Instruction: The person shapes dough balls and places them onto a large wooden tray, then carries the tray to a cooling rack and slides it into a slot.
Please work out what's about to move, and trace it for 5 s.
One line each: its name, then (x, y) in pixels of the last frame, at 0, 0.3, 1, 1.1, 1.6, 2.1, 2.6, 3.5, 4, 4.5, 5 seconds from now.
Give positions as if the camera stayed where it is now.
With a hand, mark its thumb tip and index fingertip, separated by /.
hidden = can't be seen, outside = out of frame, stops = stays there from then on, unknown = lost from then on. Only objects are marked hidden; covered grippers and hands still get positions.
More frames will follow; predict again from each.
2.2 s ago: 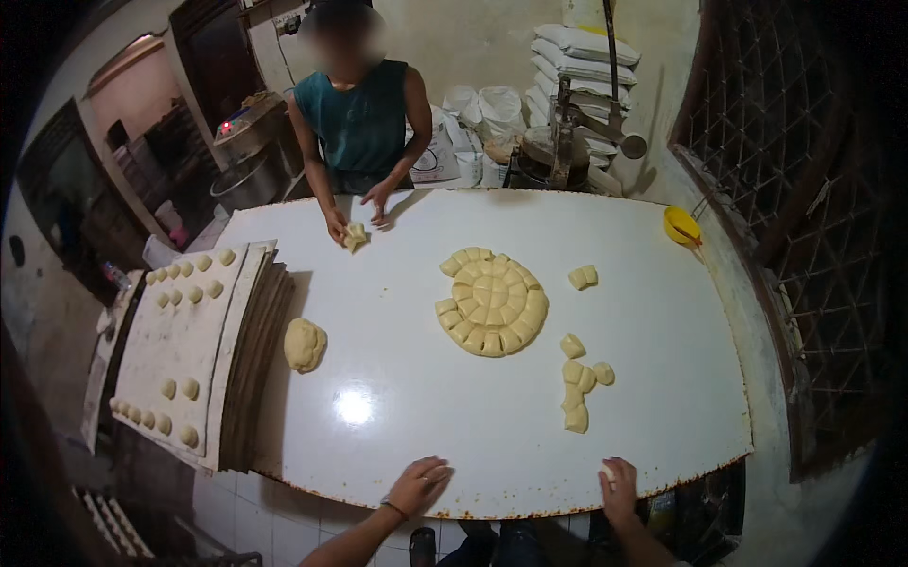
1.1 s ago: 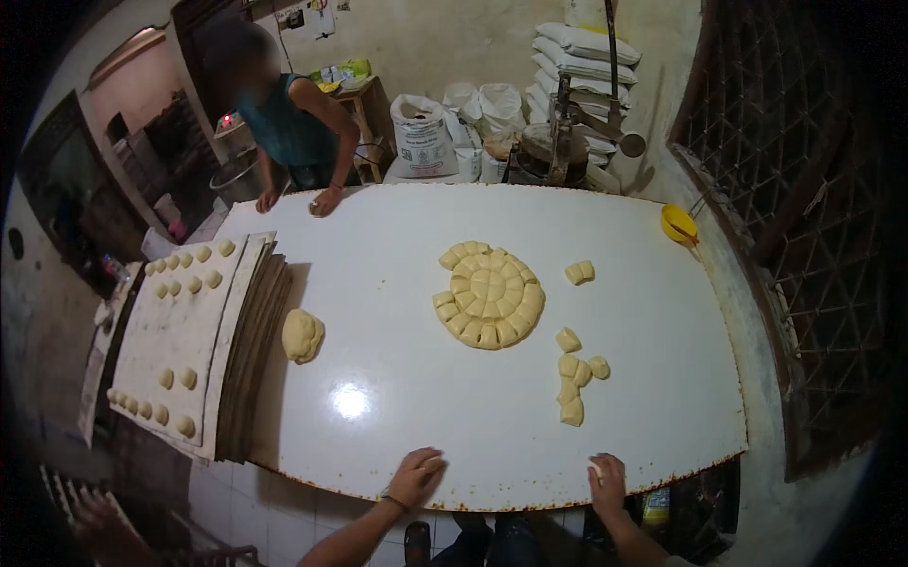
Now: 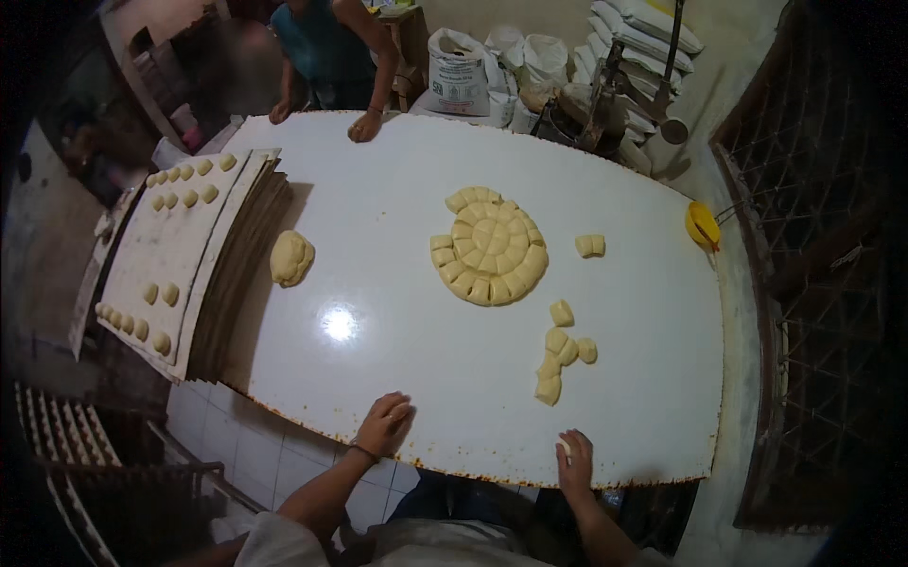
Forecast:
dough ball: hidden hidden hidden hidden (315, 360) (116, 285) (120, 292) stops
dough ball: (563, 448) (557, 436) (570, 438) (585, 437) (528, 402) (408, 377) (136, 268) (132, 289) stops
dough ball: (549, 367) (549, 367) (549, 367) (549, 367) (549, 367) (549, 367) (549, 367) (549, 367) (470, 410) (445, 415) (418, 420)
dough ball: (548, 390) (548, 390) (548, 390) (548, 390) (548, 390) (548, 390) (546, 388) (542, 385) (518, 446) (561, 441) (559, 448)
left hand: (408, 413)/(408, 403) (415, 399)/(414, 390) (424, 406)/(422, 400) (417, 412)/(414, 407) (320, 362)/(324, 348) (122, 286)/(115, 278) (82, 317)/(86, 314) (379, 400)/(382, 395) (473, 412)/(467, 403) (412, 420)/(415, 408) (435, 409)/(440, 394)
right hand: (557, 447)/(562, 435) (551, 438)/(555, 427) (564, 438)/(568, 428) (576, 438)/(579, 431) (527, 395)/(529, 389) (387, 380)/(407, 369) (131, 279)/(134, 263) (539, 391)/(556, 390) (504, 452)/(519, 439) (553, 436)/(566, 421) (526, 412)/(534, 398)

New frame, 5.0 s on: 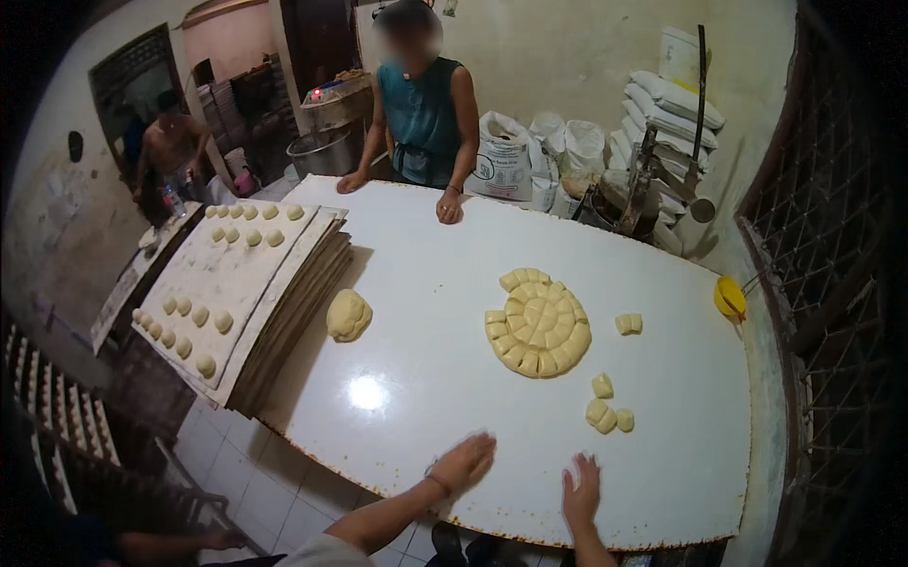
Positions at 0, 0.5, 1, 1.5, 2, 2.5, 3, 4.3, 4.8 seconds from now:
dough ball: (465, 478) (437, 480) hidden hidden hidden (191, 292) (152, 289) stops
dough ball: (596, 511) (593, 518) (594, 508) (595, 496) (422, 447) (249, 350) (164, 276) hidden (158, 295)
dough ball: (596, 411) (596, 411) (596, 411) (596, 411) (596, 411) hidden hidden (598, 464) (485, 450)
dough ball: (606, 421) (606, 421) (606, 421) (606, 421) (606, 421) hidden hidden (594, 481) (589, 504)
dough ball: (624, 420) (624, 420) (624, 420) (624, 420) (624, 420) hidden hidden (593, 502) (609, 429)
left hand: (484, 468)/(490, 454) (448, 482)/(453, 472) (479, 444)/(479, 432) (439, 476)/(441, 466) (447, 461)/(449, 452) (197, 298)/(198, 288) (132, 291)/(127, 285) (462, 534)/(464, 533) (480, 456)/(478, 443)
right hand: (566, 478)/(575, 464) (581, 518)/(588, 505) (583, 469)/(592, 456) (584, 499)/(590, 485) (585, 466)/(594, 457) (488, 436)/(500, 440) (160, 283)/(164, 271) (587, 481)/(587, 487) (593, 457)/(609, 443)

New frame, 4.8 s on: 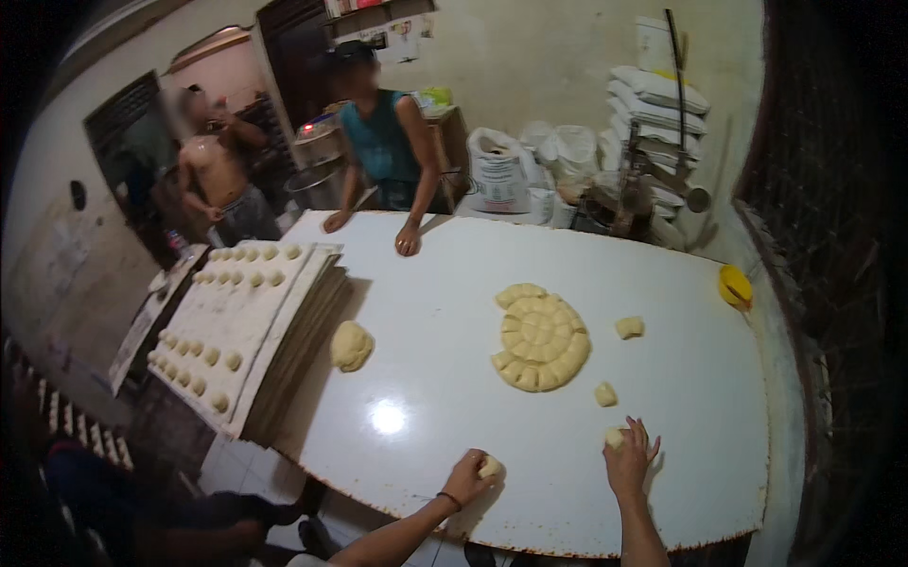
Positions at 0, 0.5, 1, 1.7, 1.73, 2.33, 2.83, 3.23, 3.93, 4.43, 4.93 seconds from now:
dough ball: (490, 469) hidden hidden hidden hidden hidden (468, 495) (235, 337) (203, 310) stops
dough ball: (600, 515) (597, 536) hidden hidden hidden hidden hidden (474, 477) (217, 304) stops
dough ball: (606, 394) (606, 394) (606, 394) (606, 394) (606, 394) (606, 394) (606, 394) (606, 394) (606, 394) (606, 394) (515, 490)
dough ball: (614, 438) (612, 427) (612, 427) (612, 427) (612, 427) (612, 427) (612, 427) (612, 427) (612, 427) (612, 427) (554, 506)
left hand: (485, 475)/(482, 463) (487, 529)/(495, 514) (514, 485)/(521, 471) (501, 500)/(506, 488) (495, 507)/(501, 496) (510, 475)/(512, 466) (468, 493)/(467, 486) (232, 343)/(229, 333) (145, 374)/(145, 371) (340, 550)/(343, 552) (517, 495)/(513, 486)
right hand: (598, 468)/(614, 453) (584, 534)/(593, 518) (588, 500)/(600, 485) (592, 501)/(604, 485) (590, 513)/(599, 498) (594, 497)/(601, 482) (612, 509)/(612, 503) (451, 475)/(456, 469) (208, 306)/(209, 288) (590, 444)/(616, 431) (544, 509)/(555, 485)

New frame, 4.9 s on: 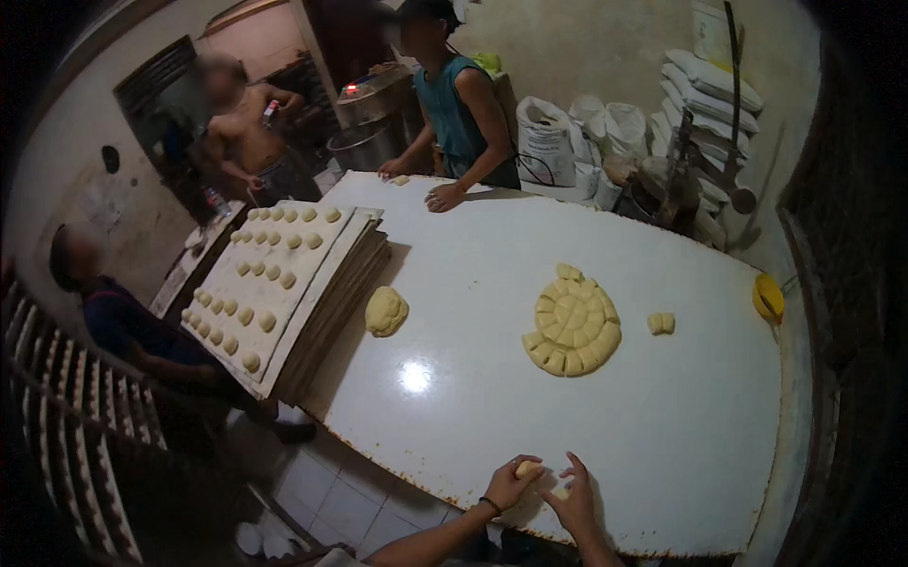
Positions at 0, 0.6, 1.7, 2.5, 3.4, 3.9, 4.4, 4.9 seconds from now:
dough ball: (559, 492) hidden hidden hidden hidden (587, 502) hidden hidden
left hand: (527, 475)/(525, 465) (519, 462)/(523, 447) (523, 470)/(529, 457) (509, 473)/(511, 467) (494, 466)/(497, 456) (472, 466)/(476, 450) (184, 346)/(190, 344) (177, 289)/(181, 290)
right hand: (550, 493)/(564, 470) (593, 489)/(606, 475) (589, 496)/(600, 481) (596, 511)/(601, 498) (582, 506)/(599, 497) (584, 494)/(598, 489) (335, 329)/(342, 318) (330, 289)/(328, 291)

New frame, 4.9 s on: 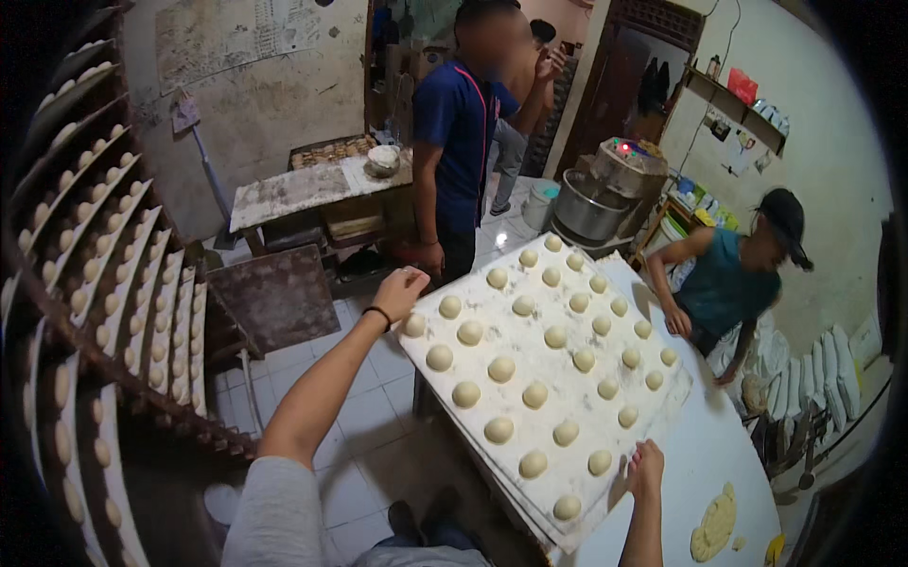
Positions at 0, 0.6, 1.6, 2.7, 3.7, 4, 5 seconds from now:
large floured wooden tray: (546, 366) (533, 362) (328, 246) (288, 219) (282, 362) (271, 358) (242, 381)
left hand: (419, 281)/(415, 281) (450, 259)/(457, 279) (225, 190)/(248, 209) (237, 262)/(246, 264) (310, 441)/(314, 438) (298, 444)/(301, 443) (281, 432)/(282, 435)
right hand: (634, 443)/(637, 447) (643, 436)/(635, 434) (477, 262)/(470, 268) (344, 150)/(343, 158) (285, 280)/(286, 285) (274, 283)/(276, 291) (267, 290)/(269, 296)

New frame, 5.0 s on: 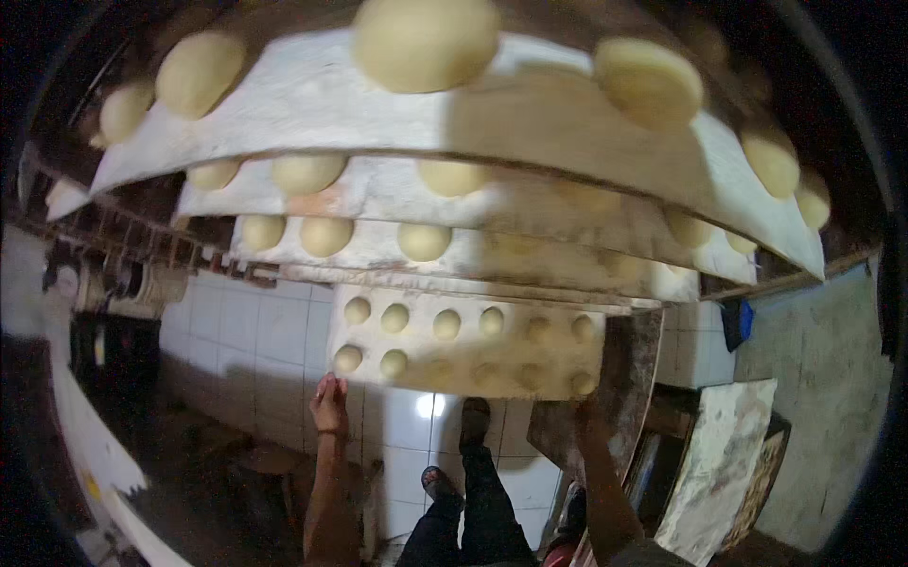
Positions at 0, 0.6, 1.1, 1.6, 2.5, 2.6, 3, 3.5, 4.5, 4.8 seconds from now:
dough ball: hidden hidden (116, 467) (116, 467) (116, 467) (127, 475) (120, 475) (155, 551) (161, 544) (161, 544)
dough ball: hidden hidden (93, 438) (93, 438) (93, 438) (97, 445) (101, 438) (109, 478) (144, 528) (144, 528)
left hand: (333, 377)/(337, 372) (366, 350)/(366, 353) (288, 377)/(299, 374) (219, 417)/(230, 415) (121, 458)/(120, 468) (130, 464)/(129, 472) (119, 471)/(125, 477) (153, 545)/(162, 558) (156, 402)/(162, 398) (126, 405)/(132, 402)
right hand: (595, 397)/(586, 396) (545, 319)/(541, 325) (210, 351)/(220, 350) (193, 353)/(204, 351) (106, 431)/(104, 435) (105, 436)/(103, 445) (107, 434)/(109, 439) (111, 474)/(117, 479) (123, 475)/(122, 480) (130, 514)/(132, 520)

